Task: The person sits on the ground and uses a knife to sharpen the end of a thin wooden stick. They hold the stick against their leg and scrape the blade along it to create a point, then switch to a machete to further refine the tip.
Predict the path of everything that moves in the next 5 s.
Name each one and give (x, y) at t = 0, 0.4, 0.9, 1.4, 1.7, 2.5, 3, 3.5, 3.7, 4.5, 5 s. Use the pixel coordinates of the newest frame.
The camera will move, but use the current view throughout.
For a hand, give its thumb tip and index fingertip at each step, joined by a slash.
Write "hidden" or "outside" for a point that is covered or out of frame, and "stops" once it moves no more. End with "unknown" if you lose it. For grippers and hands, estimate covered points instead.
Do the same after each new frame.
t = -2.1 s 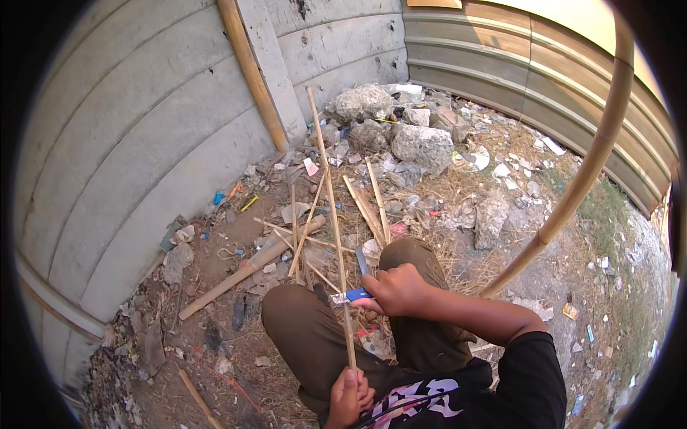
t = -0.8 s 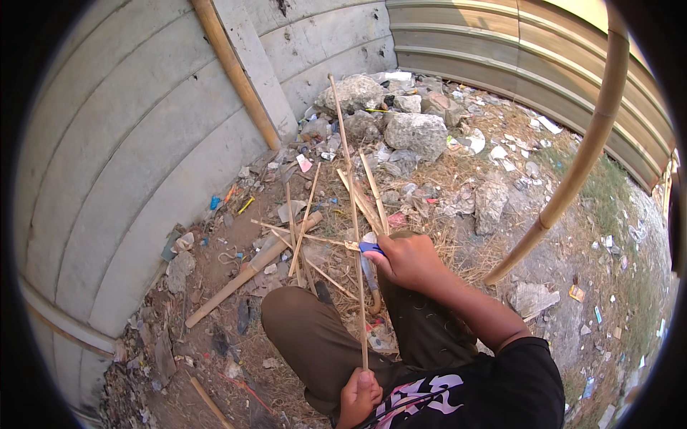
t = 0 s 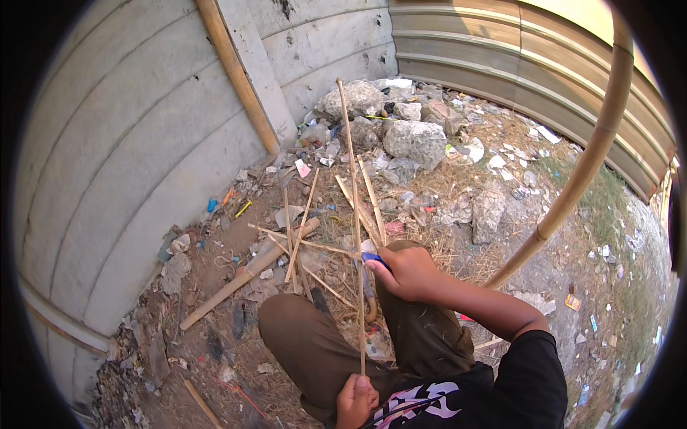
long thin bamboo stick: (356, 225) (356, 228) (371, 226) (369, 228) (374, 227) (366, 227) (364, 226) (353, 228) (346, 230) (344, 234) (350, 239)
blue utility knife: (372, 258) (375, 312) (383, 193) (384, 252) (384, 185) (380, 223) (378, 225) (371, 254) (370, 341) (365, 314) (373, 336)
right hand: (370, 267)/(389, 267) (378, 323)/(402, 305) (379, 204)/(404, 206) (385, 260)/(409, 248) (382, 192)/(407, 194) (378, 234)/(400, 230) (377, 234)/(397, 231) (367, 269)/(395, 263) (371, 345)/(395, 327) (364, 324)/(389, 309) (372, 348)/(399, 332)

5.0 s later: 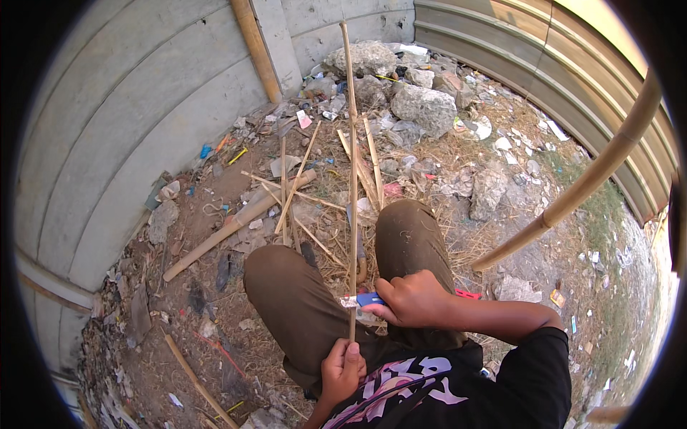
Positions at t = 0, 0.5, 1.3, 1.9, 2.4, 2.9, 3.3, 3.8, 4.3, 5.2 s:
long thin bamboo stick: (353, 193) (349, 191) (411, 195) (392, 185) (441, 202) (388, 188) (416, 236) (408, 255) (396, 269) (382, 303)
blue utility knife: (368, 299) (368, 299) (389, 308) (392, 262) (378, 204) (399, 251) (431, 255) (414, 264) (406, 266) (416, 258)
left hand: (353, 345)/(361, 353) (357, 341)/(360, 347) (374, 352)/(367, 350) (369, 347)/(366, 349) (382, 354)/(376, 353) (365, 349)/(366, 352) (387, 310)/(387, 322) (386, 321)/(382, 336) (372, 347)/(368, 360) outside
right hand: (367, 313)/(396, 297) (367, 311)/(391, 289) (386, 322)/(394, 309) (380, 248)/(388, 259) (375, 201)/(383, 215) (390, 242)/(398, 247) (431, 258)/(440, 262) (413, 270)/(427, 267) (405, 272)/(420, 269) (413, 263)/(428, 267)

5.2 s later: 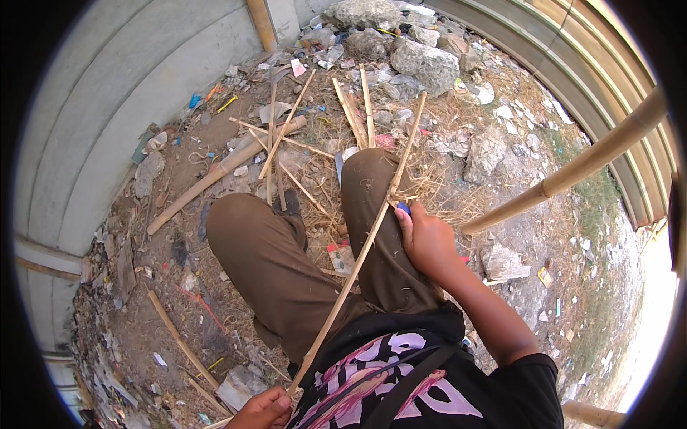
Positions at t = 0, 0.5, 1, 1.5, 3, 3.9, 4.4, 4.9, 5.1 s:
long thin bamboo stick: (363, 255) (388, 207) (385, 213) (381, 218) (391, 208) (410, 214) (394, 217) (387, 230) (393, 224)
blue utility knife: (403, 209) (398, 237) (393, 240) (389, 244) (418, 194) (431, 206) (417, 211) (414, 210) (422, 207)
left hand: (282, 399)/(295, 397) (354, 288)/(349, 306) (364, 296)/(355, 311) (353, 318)/(342, 335) (320, 335)/(315, 343) (339, 271)/(308, 236) (375, 250)/(367, 276) (359, 285)/(354, 311) (352, 289)/(351, 309)
right hand: (399, 213)/(415, 220) (396, 244)/(415, 245) (390, 246)/(411, 245) (386, 250)/(408, 248) (415, 198)/(430, 208) (428, 212)/(439, 222) (414, 216)/(430, 223) (411, 214)/(427, 220) (417, 211)/(432, 218)

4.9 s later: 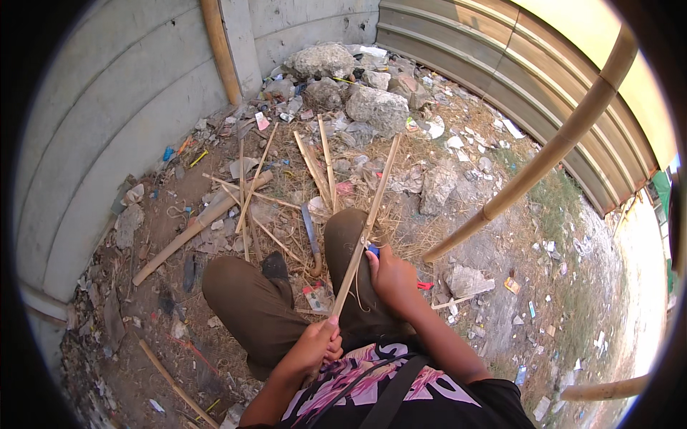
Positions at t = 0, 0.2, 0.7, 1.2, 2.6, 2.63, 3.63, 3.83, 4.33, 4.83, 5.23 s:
long thin bamboo stick: (351, 270) (355, 265) (358, 273) (363, 234) (354, 260) (355, 262) (365, 247) (365, 248) (351, 269) (344, 274) (359, 256)
blue utility knife: (372, 251) (378, 248) (396, 252) (369, 266) (372, 248) (373, 249) (371, 266) (371, 264) (369, 260) (374, 257) (367, 265)
left hand: (333, 317)/(332, 338) (328, 321)/(330, 337) (310, 359)/(308, 370) (342, 274)/(347, 294) (306, 347)/(311, 370) (301, 351)/(306, 375) (350, 266)/(344, 289) (344, 278)/(339, 303) (305, 347)/(303, 369) (291, 352)/(289, 373) (341, 294)/(339, 314)
right hand: (369, 255)/(384, 258) (375, 252)/(389, 255) (398, 240)/(397, 263) (367, 272)/(384, 273) (370, 252)/(383, 263) (370, 252)/(383, 263) (369, 271)/(386, 272) (367, 270)/(385, 272) (371, 263)/(386, 270) (368, 261)/(384, 268) (365, 271)/(384, 275)

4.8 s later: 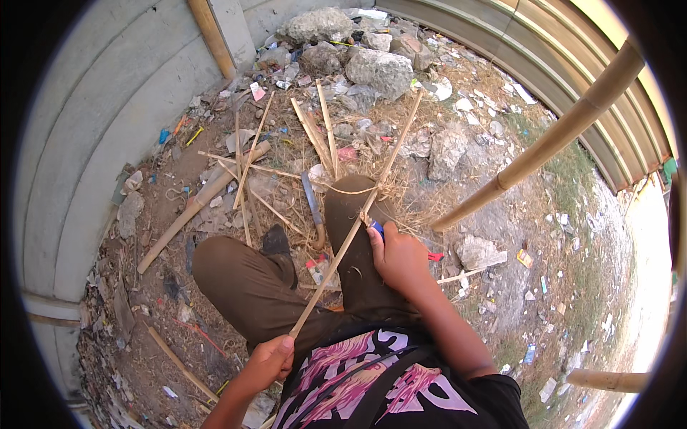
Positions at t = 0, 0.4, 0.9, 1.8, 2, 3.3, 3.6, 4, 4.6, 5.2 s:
long thin bamboo stick: (343, 249) (360, 229) (368, 216) (356, 236) (345, 257) (371, 226) (369, 234) (363, 249) (369, 217) (358, 222)
blue utility knife: (377, 228) (370, 238) (370, 243) (371, 234) (369, 238) (372, 248) (375, 243) (376, 241) (371, 244) (360, 254)
left hand: (289, 337)/(287, 358) (341, 272)/(340, 293) (351, 255)/(348, 268) (327, 316)/(318, 325) (308, 352)/(299, 359) (352, 263)/(352, 283) (348, 275)/(348, 296) (328, 309)/(329, 328) (346, 263)/(344, 283) (336, 282)/(334, 295)
right hand: (370, 234)/(388, 241) (367, 246)/(388, 249) (367, 251)/(388, 252) (363, 249)/(386, 251) (363, 246)/(387, 251) (370, 256)/(390, 257) (372, 251)/(391, 255) (373, 248)/(392, 253) (370, 251)/(390, 252) (354, 264)/(379, 259)

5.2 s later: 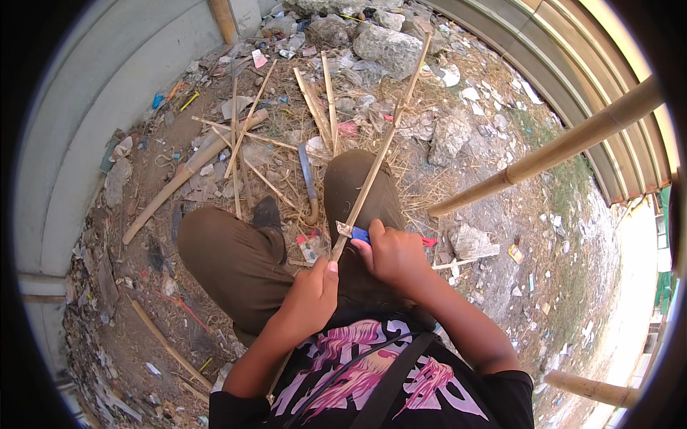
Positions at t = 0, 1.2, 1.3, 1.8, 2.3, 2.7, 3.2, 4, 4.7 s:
long thin bamboo stick: (361, 202) (360, 207) (361, 208) (354, 229) (338, 241) (338, 212) (239, 141) (278, 125) (216, 72)
blue utility knife: (360, 235) (371, 233) (374, 228) (378, 222) (370, 230) (381, 209) (335, 173) (342, 204) (348, 230)
machete with curved wooden handle: (309, 183) (309, 183) (309, 183) (309, 183) (309, 183) (309, 183) (309, 183) (316, 184) (348, 101)
left hand: (333, 264)/(329, 277) (336, 250)/(333, 272) (339, 244)/(336, 266) (330, 267)/(330, 295) (300, 323)/(298, 340) (297, 286)/(302, 306) (239, 128)/(250, 152) (268, 152)/(275, 145) (187, 71)/(251, 77)
right hand: (352, 245)/(379, 242) (361, 240)/(381, 243) (362, 238)/(383, 240) (367, 226)/(387, 235) (360, 230)/(385, 239) (385, 201)/(403, 232) (331, 172)/(342, 187) (316, 209)/(322, 208) (346, 116)/(350, 123)

